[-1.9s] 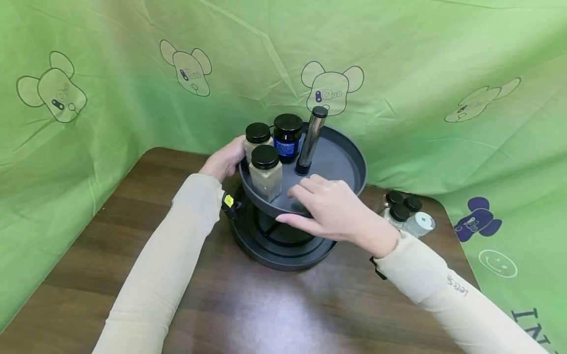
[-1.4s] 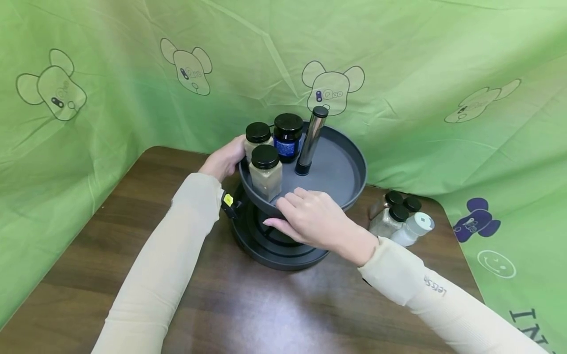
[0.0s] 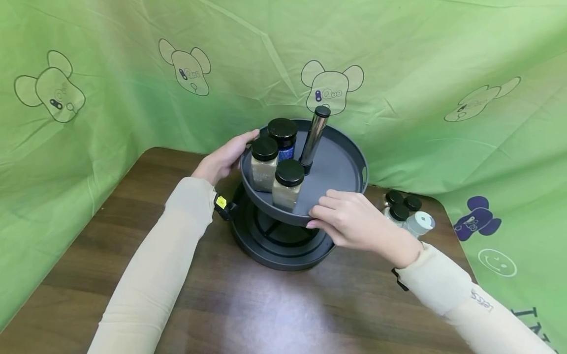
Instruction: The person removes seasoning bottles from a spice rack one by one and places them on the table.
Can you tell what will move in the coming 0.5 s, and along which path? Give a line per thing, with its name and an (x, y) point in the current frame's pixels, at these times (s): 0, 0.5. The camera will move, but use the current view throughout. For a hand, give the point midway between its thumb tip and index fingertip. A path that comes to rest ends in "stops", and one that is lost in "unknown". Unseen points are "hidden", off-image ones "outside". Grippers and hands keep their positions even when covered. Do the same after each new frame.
beige seasoning jar with black lid: (287, 186) (306, 191)
beige seasoning jar with black lid: (264, 164) (274, 175)
right hand: (317, 223) (341, 219)

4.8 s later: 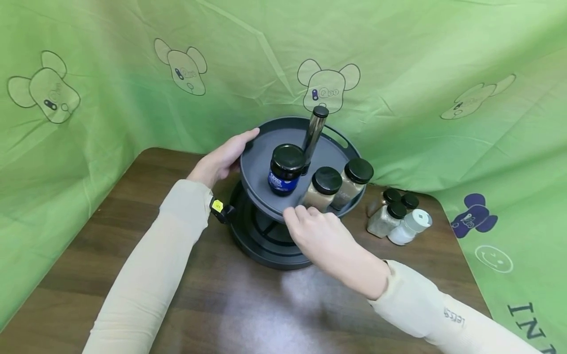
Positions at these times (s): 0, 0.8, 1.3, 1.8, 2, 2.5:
beige seasoning jar with black lid: (352, 183) (360, 169) stops
beige seasoning jar with black lid: (322, 190) (340, 185) stops
left hand: (264, 139) (263, 129) (264, 123) (263, 124) stops
right hand: (303, 219) (337, 224) (337, 224) (320, 221) (316, 214) (351, 168)

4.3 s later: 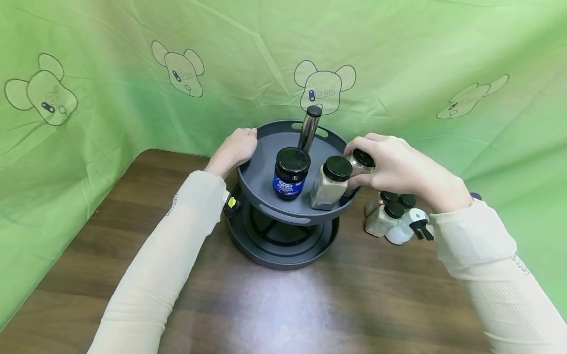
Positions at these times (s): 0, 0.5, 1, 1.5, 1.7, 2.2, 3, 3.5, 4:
beige seasoning jar with black lid: (358, 166) (364, 166) (369, 164) (374, 162) (376, 161) (381, 159) (390, 165) (401, 171) (407, 182)
right hand: (355, 169) (363, 162) (367, 162) (372, 157) (376, 155) (382, 152) (393, 156) (403, 162) (410, 174)

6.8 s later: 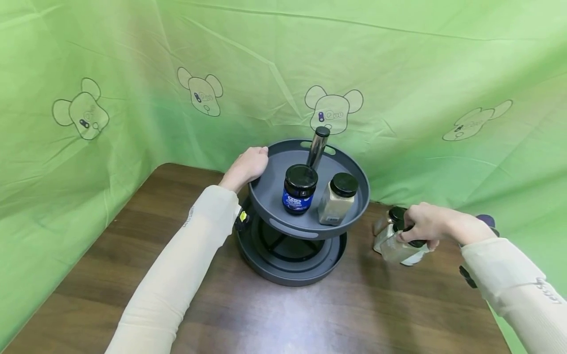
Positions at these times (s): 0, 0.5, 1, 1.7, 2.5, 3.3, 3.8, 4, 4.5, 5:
beige seasoning jar with black lid: (402, 245) (396, 247) (397, 252) (392, 255) stops
right hand: (411, 241) (406, 242) (405, 245) (402, 247) (401, 247) (401, 249) (403, 243) (402, 229) (400, 202) (394, 191)

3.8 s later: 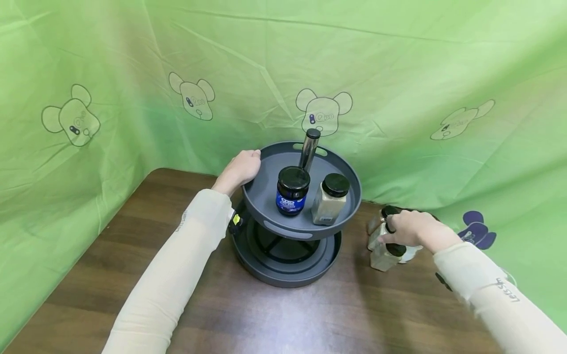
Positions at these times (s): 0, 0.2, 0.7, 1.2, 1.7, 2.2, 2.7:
right hand: (394, 241) (394, 227) (391, 201) (385, 190) (374, 188) (359, 183) (341, 186)

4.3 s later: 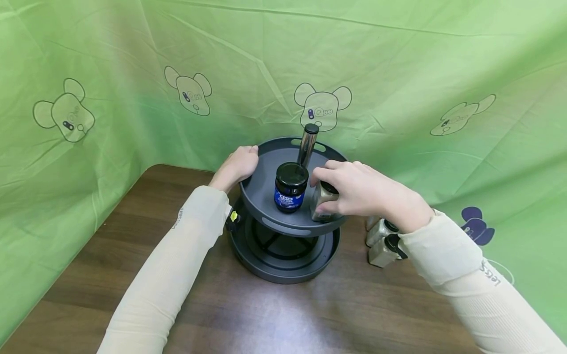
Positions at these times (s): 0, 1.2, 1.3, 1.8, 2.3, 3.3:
beige seasoning jar with black lid: (327, 198) (326, 199) (328, 198) (333, 199) (341, 197) (355, 185)
right hand: (323, 202) (320, 187) (322, 187) (331, 189) (340, 187) (355, 170)

